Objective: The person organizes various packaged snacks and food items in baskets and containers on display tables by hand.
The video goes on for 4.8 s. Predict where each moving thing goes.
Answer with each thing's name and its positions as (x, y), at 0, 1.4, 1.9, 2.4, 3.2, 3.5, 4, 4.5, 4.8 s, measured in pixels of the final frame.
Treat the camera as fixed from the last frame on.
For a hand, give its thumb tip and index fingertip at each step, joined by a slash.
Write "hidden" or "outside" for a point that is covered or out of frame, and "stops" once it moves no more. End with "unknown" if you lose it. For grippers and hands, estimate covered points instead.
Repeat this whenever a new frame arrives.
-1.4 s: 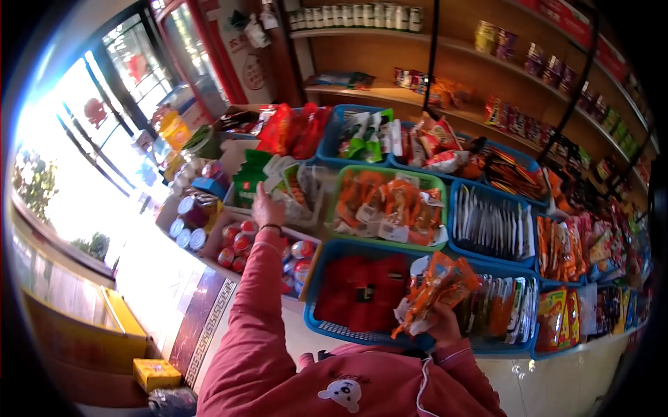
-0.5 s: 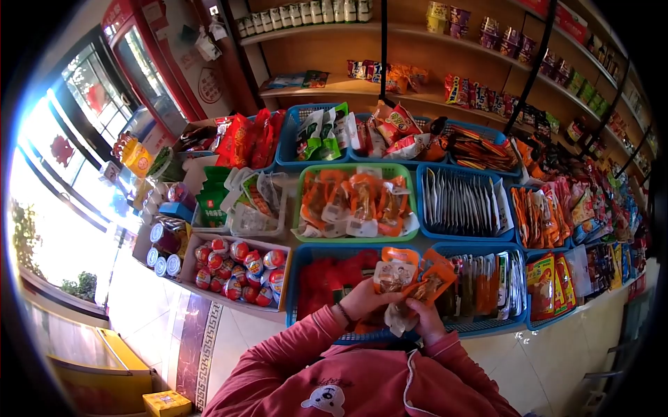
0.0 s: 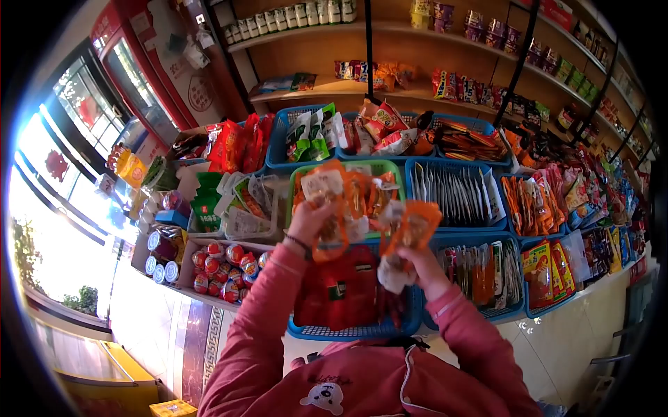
bunch of orange snack packets: (409, 238) (382, 189) (381, 188) (386, 197) stops
orange snack packet with white label: (327, 203) (320, 190) (316, 190) stops
white and green skewer snack packet: (250, 200) (250, 200) (250, 200) (250, 200) (250, 200) (248, 200) (244, 201) (241, 201) (256, 238)
white and green skewer snack packet: hidden hidden hidden (231, 221) (331, 262) (240, 202) (251, 199) (247, 208) (245, 213)
left hand: (336, 207)/(337, 206) (337, 192)/(328, 184) (331, 199)/(324, 188) (234, 221)/(229, 218) (301, 271)/(303, 263) (230, 215)/(228, 210) (260, 196)/(253, 171) (244, 199)/(243, 196) (240, 265)/(247, 259)
right hand: (400, 248)/(395, 240) (362, 213)/(365, 197) (359, 202)/(358, 192) (355, 264)/(353, 254) (347, 247)/(325, 260) (251, 220)/(250, 221) (272, 266)/(273, 267) (269, 272)/(269, 277) (269, 230)/(251, 233)

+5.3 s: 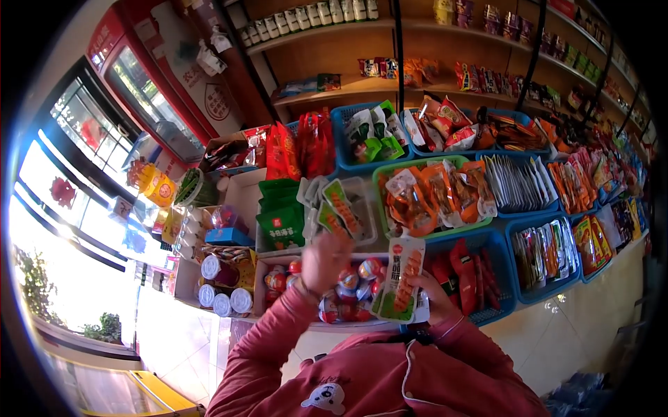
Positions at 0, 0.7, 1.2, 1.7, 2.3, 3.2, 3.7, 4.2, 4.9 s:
white and green skewer snack packet: (402, 279) (403, 296) (401, 295) (403, 292) (390, 295) (403, 289) (402, 289) (392, 296) (391, 297)
white and green skewer snack packet: (342, 206) (350, 203) (351, 196) (415, 285) (413, 292) (419, 283) (426, 285) (415, 296) (417, 298)
white and green skewer snack packet: (331, 221) (331, 221) (338, 215) (379, 279) (364, 258) (389, 284) (362, 288) (377, 277) (370, 224)
left hand: (348, 252)/(344, 245) (342, 197)/(333, 181) (336, 193)/(333, 186) (387, 322)/(398, 317) (374, 287)/(371, 295) (411, 324)/(417, 309) (364, 274)/(359, 264) (370, 251)/(370, 249) (366, 231)/(364, 220)
right hand: (409, 281)/(392, 265) (412, 297)/(398, 289) (406, 294)/(394, 285) (423, 278)/(400, 281) (414, 289)/(396, 296) (420, 289)/(399, 287) (429, 282)/(416, 276) (419, 290)/(402, 287) (418, 290)/(400, 295)

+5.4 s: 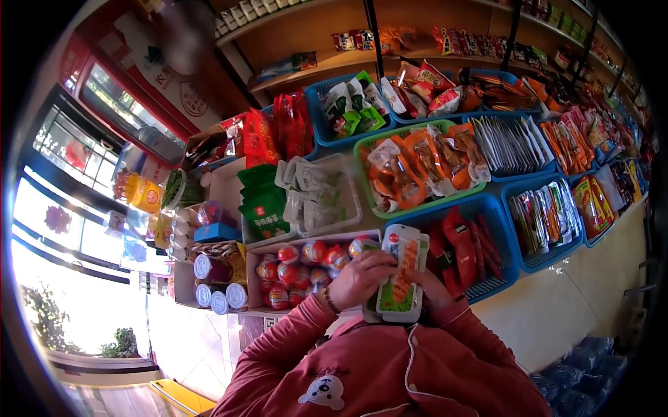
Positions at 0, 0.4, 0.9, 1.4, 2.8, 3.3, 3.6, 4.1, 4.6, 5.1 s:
bunch of translucent white snack packets: (304, 190) (304, 190) (311, 189) (322, 204) (325, 189) stops
left hand: (377, 278)/(395, 270) (306, 219)/(291, 203) (302, 174)/(280, 161) (309, 196)/(308, 185) (314, 185)/(305, 173) (299, 211)/(295, 198) (302, 202)/(299, 194) (318, 200)/(306, 190) (330, 208)/(309, 188) (339, 220)/(313, 207)

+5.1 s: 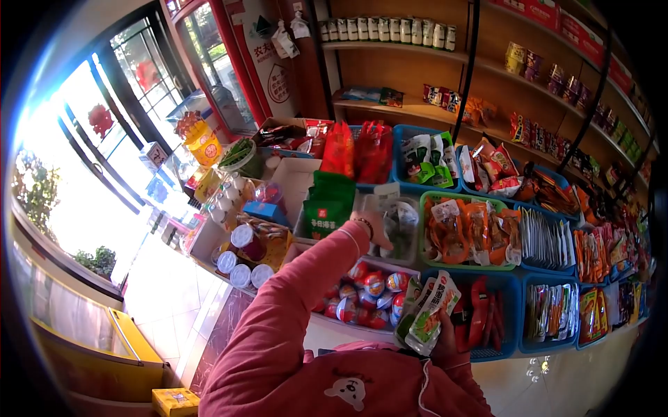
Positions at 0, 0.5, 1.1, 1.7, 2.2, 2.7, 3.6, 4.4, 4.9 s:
white and green skewer snack packet: (412, 313) (412, 313) (410, 312) (404, 221) (385, 213) (387, 221) stops
white and green skewer snack packet: (426, 313) (426, 313) (426, 313) (423, 224) (381, 217) (384, 225) (383, 233) stops
white and green skewer snack packet: (433, 311) (433, 310) (434, 311) (413, 223) (374, 222) (379, 230) (379, 242) stops
bunch of translucent white snack packets: (397, 217) (397, 217) (398, 207) (386, 203) (400, 195) stops
purple cup with white lid: (247, 241) (247, 241) (247, 241) (247, 241) (247, 241) (247, 241) (247, 241) (222, 234) (234, 235)
left hand: (392, 250)/(371, 230) (393, 253)/(383, 209) (381, 213)/(391, 207) (367, 224)/(372, 200) (378, 240)/(363, 213) (379, 250)/(366, 211) (293, 249)/(283, 229) (227, 237)/(206, 222) (242, 241)/(222, 221)
right hand: (443, 310)/(428, 302) (443, 312)/(429, 304) (441, 312)/(427, 305) (412, 240)/(418, 219) (380, 241)/(389, 209) (388, 244)/(403, 210) (399, 278)/(402, 259) (391, 319)/(392, 307) (388, 319)/(386, 310)

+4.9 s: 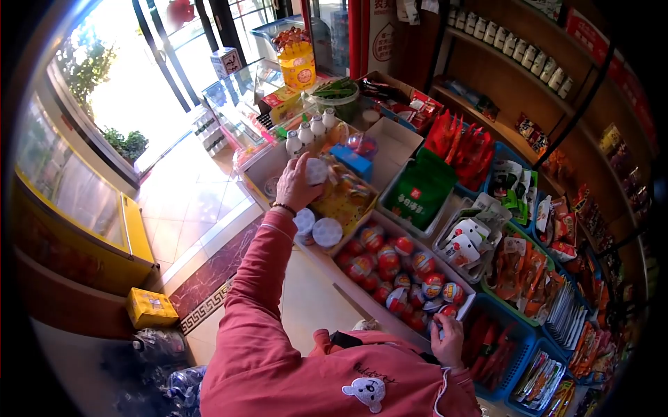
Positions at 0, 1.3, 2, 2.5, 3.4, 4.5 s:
left hand: (321, 185)/(308, 155) (294, 237)/(282, 231) (295, 236)/(282, 222) (397, 251)/(394, 237) (431, 286)/(438, 274) (361, 206)/(360, 186)
right hand: (433, 326)/(436, 317) (432, 323)/(433, 319) (431, 324)/(431, 319) (432, 324)/(432, 319) (442, 303)/(450, 288) (444, 313)/(451, 301)

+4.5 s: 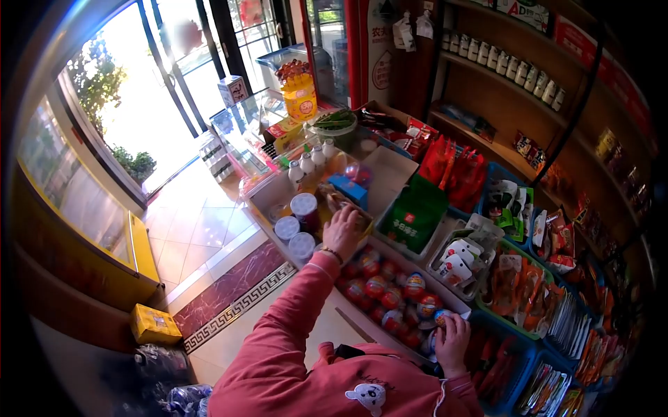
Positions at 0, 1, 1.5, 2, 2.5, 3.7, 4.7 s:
red snack packets with black label: (479, 363) (479, 363) (479, 363) (479, 363) (479, 363) (474, 366) (491, 373)
left hand: (358, 231)/(356, 212) (475, 358)/(486, 350) (474, 362)/(481, 356) (440, 321)/(447, 318) (446, 358)/(453, 356) (486, 371)/(487, 365) (485, 387)/(499, 372)
right hand: (439, 330)/(445, 318) outside outside (427, 361)/(427, 355) (445, 385)/(450, 383) (488, 379)/(502, 368) outside/(502, 412)

